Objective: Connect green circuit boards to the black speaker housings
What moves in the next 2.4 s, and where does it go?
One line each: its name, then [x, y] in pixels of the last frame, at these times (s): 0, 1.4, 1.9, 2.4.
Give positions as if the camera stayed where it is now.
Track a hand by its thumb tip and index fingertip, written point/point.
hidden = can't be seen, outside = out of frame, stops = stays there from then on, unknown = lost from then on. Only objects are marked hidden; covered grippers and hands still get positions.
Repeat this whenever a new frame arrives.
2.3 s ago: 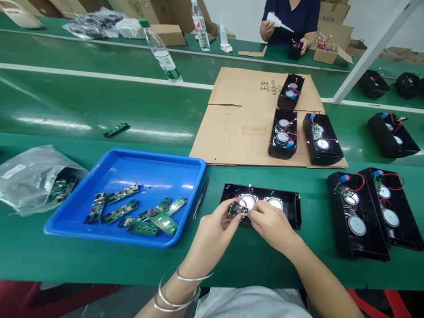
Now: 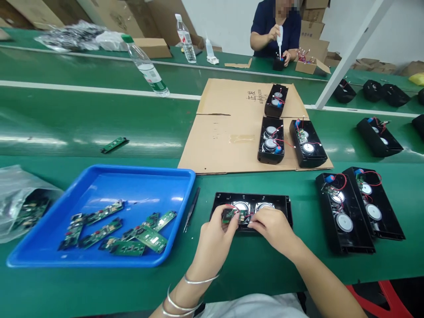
left hand: [239, 214]/[236, 211] [236, 219]/[243, 212] [239, 219]/[242, 213] [235, 218]/[224, 212]
right hand: [246, 222]/[251, 226] [246, 215]/[242, 212] [245, 217]/[238, 213] [268, 242]/[257, 204]

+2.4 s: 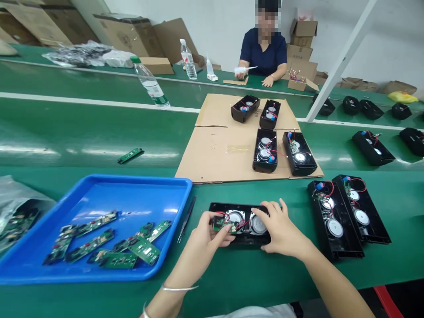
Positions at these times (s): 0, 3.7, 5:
black speaker housing: [241, 225] [342, 149] [342, 149]
black speaker housing: [266, 150] [265, 235] [267, 230]
green circuit board: hidden [227, 246] [203, 234]
left hand: [230, 225]/[220, 220] [227, 252]/[229, 232] [203, 239]/[204, 228]
right hand: [262, 250]/[251, 212] [264, 230]/[263, 226] [224, 237]/[220, 246]

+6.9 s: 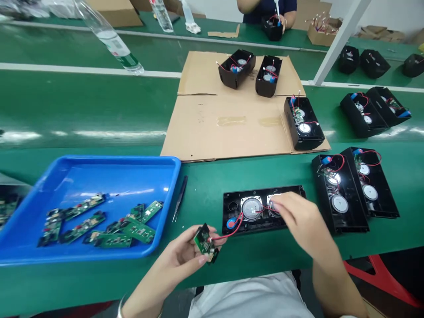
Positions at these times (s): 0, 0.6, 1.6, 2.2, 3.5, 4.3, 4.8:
black speaker housing: [264, 209] [264, 209] [264, 209] [264, 209] [264, 209] [264, 209] [260, 223]
green circuit board: [206, 243] [240, 225] [244, 219] [246, 223] [252, 213] [249, 217] [241, 216]
left hand: [213, 250]/[212, 231] [246, 230]/[241, 216] [246, 226]/[249, 211] [246, 227]/[254, 218] [251, 220]/[256, 206] [252, 220]/[256, 210] [238, 198]/[237, 179]
right hand: [277, 208]/[266, 207] [286, 213]/[277, 212] [258, 217]/[256, 225] [258, 218]/[256, 221] [261, 216]/[258, 223] [258, 219]/[256, 206] [289, 236]/[282, 206]

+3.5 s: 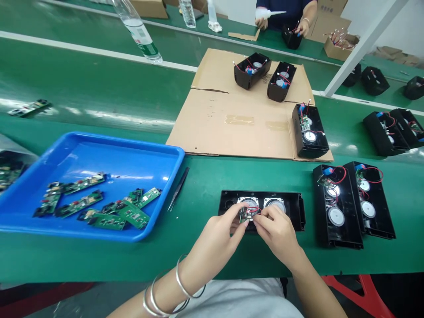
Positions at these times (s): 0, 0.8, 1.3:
black speaker housing: [262, 211] [262, 211] [255, 225]
green circuit board: [248, 214] [245, 218] [238, 216]
left hand: [247, 220]/[254, 208] [247, 221]/[253, 212] [237, 197]/[239, 178]
right hand: [256, 218]/[253, 225] [254, 221]/[253, 207] [282, 243]/[279, 211]

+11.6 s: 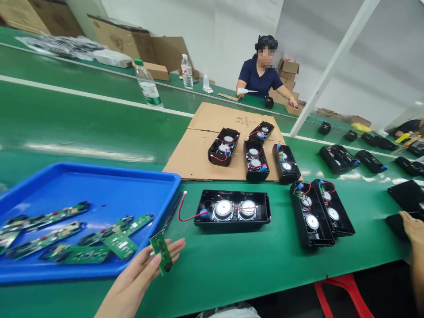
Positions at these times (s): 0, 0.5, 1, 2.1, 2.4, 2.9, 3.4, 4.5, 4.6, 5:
green circuit board: [161, 252] [158, 252] hidden [131, 248] [152, 241] [155, 238] [160, 239] [215, 218] [215, 216] [213, 209]

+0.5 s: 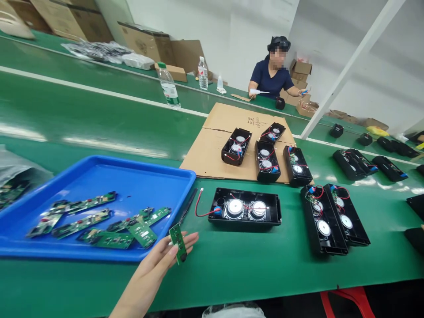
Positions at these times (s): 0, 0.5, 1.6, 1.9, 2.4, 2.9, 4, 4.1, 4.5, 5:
green circuit board: [178, 243] hidden [157, 237] [174, 232] [177, 230] [182, 232] [230, 216] [229, 214] [227, 206] [230, 205]

